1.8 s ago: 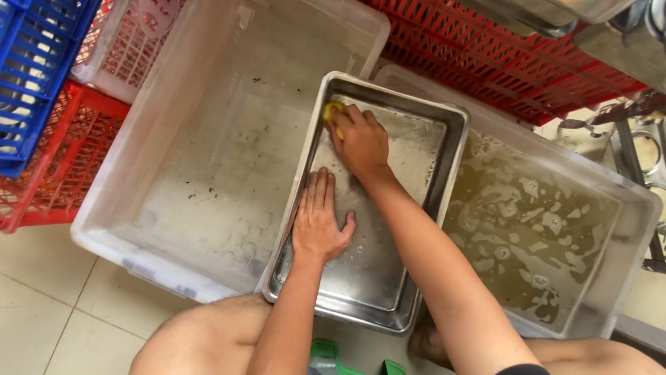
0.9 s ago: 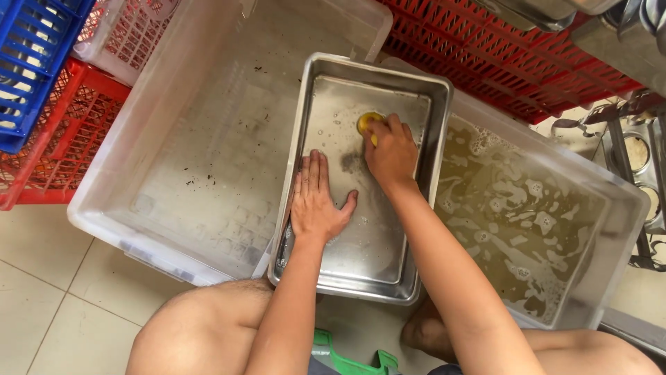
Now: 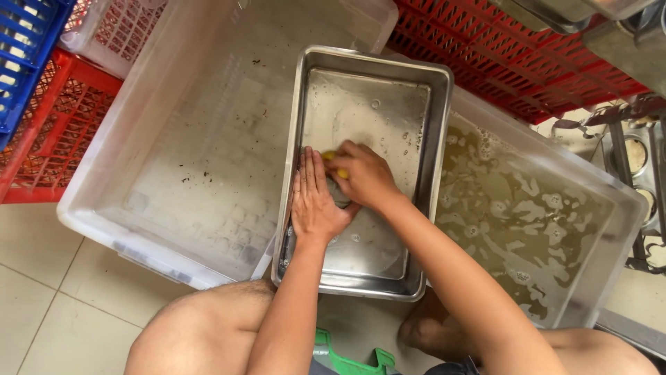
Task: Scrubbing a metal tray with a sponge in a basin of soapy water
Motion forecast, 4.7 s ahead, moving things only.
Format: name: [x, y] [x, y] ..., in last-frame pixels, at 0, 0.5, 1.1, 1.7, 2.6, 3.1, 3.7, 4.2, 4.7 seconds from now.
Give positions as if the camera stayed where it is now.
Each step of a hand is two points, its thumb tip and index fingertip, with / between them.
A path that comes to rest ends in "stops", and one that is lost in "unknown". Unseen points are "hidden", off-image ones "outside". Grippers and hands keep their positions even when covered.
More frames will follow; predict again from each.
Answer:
yellow sponge: [334, 162] [315, 103] [393, 83] [450, 146] [402, 91] [361, 164] [335, 158] [385, 145] [357, 134]
left hand: [363, 203]/[316, 152] [362, 198]/[325, 153] [358, 193]/[320, 151] [360, 193]/[328, 151] [363, 194]/[335, 151] [346, 189]/[330, 150] [339, 197]/[324, 152] [358, 194]/[332, 152] [355, 193]/[332, 153]
right hand: [330, 175]/[328, 169] [315, 112]/[316, 105] [402, 89]/[404, 90] [410, 134]/[420, 140] [405, 98]/[408, 97] [361, 176]/[357, 171] [339, 173]/[332, 172] [389, 156]/[390, 147] [355, 141]/[359, 134]

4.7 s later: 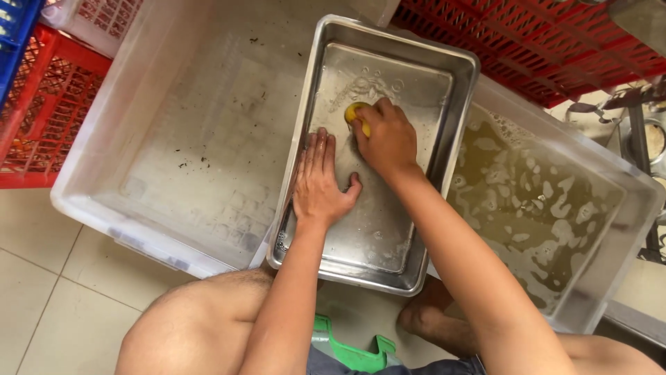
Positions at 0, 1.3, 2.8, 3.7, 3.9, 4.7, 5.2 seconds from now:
rectangular metal tray: [373, 156] [385, 173] [378, 172] [373, 171] [375, 167] [372, 170] [387, 194]
yellow sponge: [358, 116] [473, 221] [278, 149] [363, 79] [269, 157] [451, 34] [508, 111]
left hand: [355, 179]/[331, 137] [284, 171]/[257, 123] [279, 214]/[259, 172] [275, 217]/[258, 178] [274, 218]/[258, 178] [274, 210]/[261, 180] [279, 166]/[255, 131]
right hand: [356, 123]/[360, 116] [447, 217]/[472, 220] [276, 159]/[278, 158] [361, 82]/[361, 83] [264, 165]/[269, 162] [443, 35]/[456, 37] [499, 109]/[514, 110]

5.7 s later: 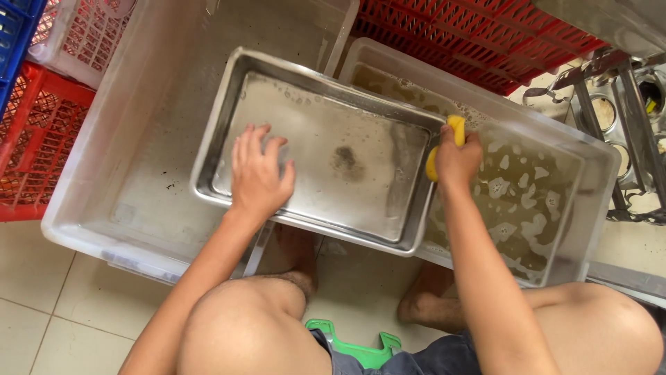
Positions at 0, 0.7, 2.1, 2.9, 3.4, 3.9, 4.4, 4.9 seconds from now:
rectangular metal tray: [321, 153] [296, 135] [298, 131] [298, 134] [300, 130] [298, 131] [297, 133] [286, 129]
yellow sponge: [450, 141] [422, 180] [400, 213] [423, 151] [386, 241] [391, 234] [426, 158] [414, 113]
left hand: [289, 164]/[283, 143] [349, 178]/[312, 122] [352, 168]/[310, 115] [352, 168]/[311, 115] [352, 167]/[310, 115] [352, 164]/[307, 114] [326, 184]/[293, 128] [334, 169]/[305, 125]
right hand: [444, 128]/[450, 135] [417, 185]/[416, 186] [397, 217]/[400, 215] [419, 149]/[422, 150] [384, 240]/[390, 245] [384, 239]/[386, 236] [421, 162]/[428, 148] [401, 116]/[415, 109]

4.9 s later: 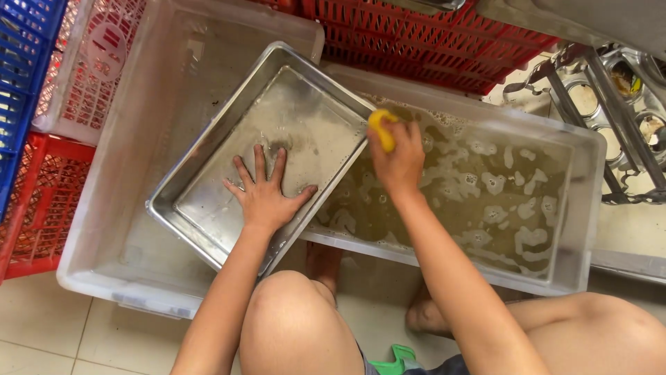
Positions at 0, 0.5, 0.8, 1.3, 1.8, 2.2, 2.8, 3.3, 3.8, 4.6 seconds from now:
rectangular metal tray: [265, 159] [267, 156] [267, 157] [268, 159] [270, 157] [273, 152] [275, 146] [275, 147] [273, 144] [282, 169]
yellow sponge: [382, 128] [375, 127] [361, 148] [344, 177] [328, 210] [342, 168] [357, 222] [354, 220] [389, 172] [402, 167]
left hand: [315, 190]/[284, 152] [319, 186]/[286, 150] [321, 184]/[287, 149] [320, 184]/[286, 149] [319, 183]/[286, 149] [322, 195]/[292, 147] [331, 199]/[298, 148] [329, 197]/[299, 148] [300, 182]/[290, 151] [272, 219]/[279, 216]
right hand: [370, 133]/[382, 125] [370, 130]/[369, 127] [358, 150]/[359, 147] [341, 178]/[349, 181] [316, 216]/[322, 208] [333, 170]/[337, 162] [354, 228]/[354, 223] [349, 228]/[351, 223] [386, 179]/[385, 170] [381, 180]/[410, 162]

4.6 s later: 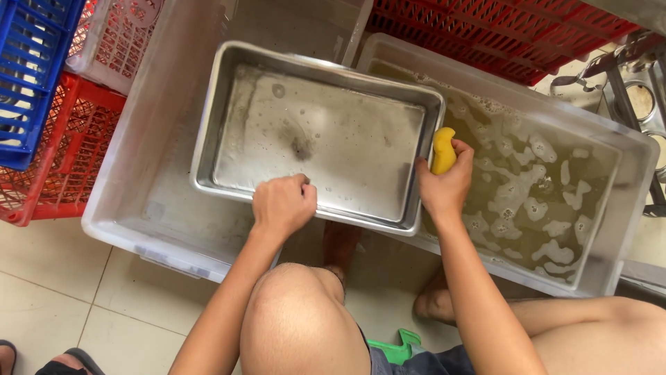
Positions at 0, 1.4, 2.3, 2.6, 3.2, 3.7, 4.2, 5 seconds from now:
rectangular metal tray: [317, 139] [325, 135] [340, 121] [336, 144] [331, 160] [333, 165] stops
yellow sponge: [443, 150] [428, 164] [421, 183] [466, 154] [445, 124] [366, 153] [352, 151] [316, 136]
left hand: [302, 189]/[308, 187] [261, 157]/[245, 96] [322, 149]/[305, 55] [232, 172]/[218, 166] [310, 212]/[283, 175] [328, 234]/[287, 175] stops
right hand: [419, 162]/[453, 145] [415, 166]/[431, 164] [409, 182]/[421, 181] [449, 155]/[473, 150] [435, 131]/[450, 113] [359, 167]/[369, 144] [354, 164]/[354, 159] [314, 149]/[313, 146]

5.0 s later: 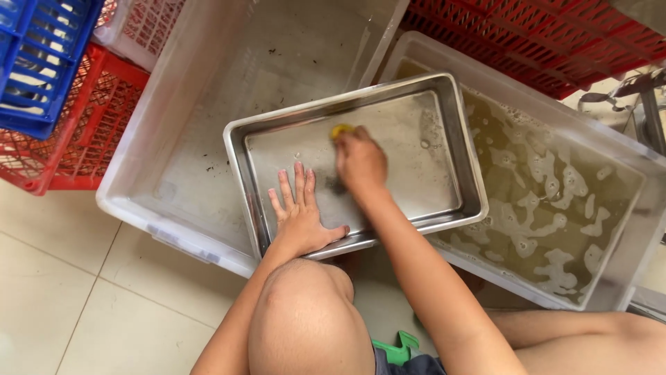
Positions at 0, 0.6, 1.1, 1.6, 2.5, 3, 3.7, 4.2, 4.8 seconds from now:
rectangular metal tray: [356, 169] [352, 169] [353, 166] [355, 165] [358, 162] [353, 174] [379, 186] [383, 184] [387, 184]
yellow sponge: [341, 133] [415, 98] [343, 112] [273, 135] [260, 179] [290, 178] [274, 154] [273, 140] [277, 133]
left hand: [347, 234]/[309, 171] [344, 234]/[310, 170] [345, 234]/[312, 173] [342, 232]/[324, 184] [322, 224]/[319, 228] [248, 195]/[230, 174] [262, 181]/[270, 170] [270, 198]/[270, 186] [273, 198]/[272, 185]
right hand: [338, 146]/[337, 142] [408, 107]/[414, 103] [338, 125]/[341, 122] [277, 146]/[287, 149] [268, 187]/[266, 187] [292, 188]/[288, 183] [274, 164]/[274, 162] [274, 144]/[275, 144] [273, 131]/[275, 122]

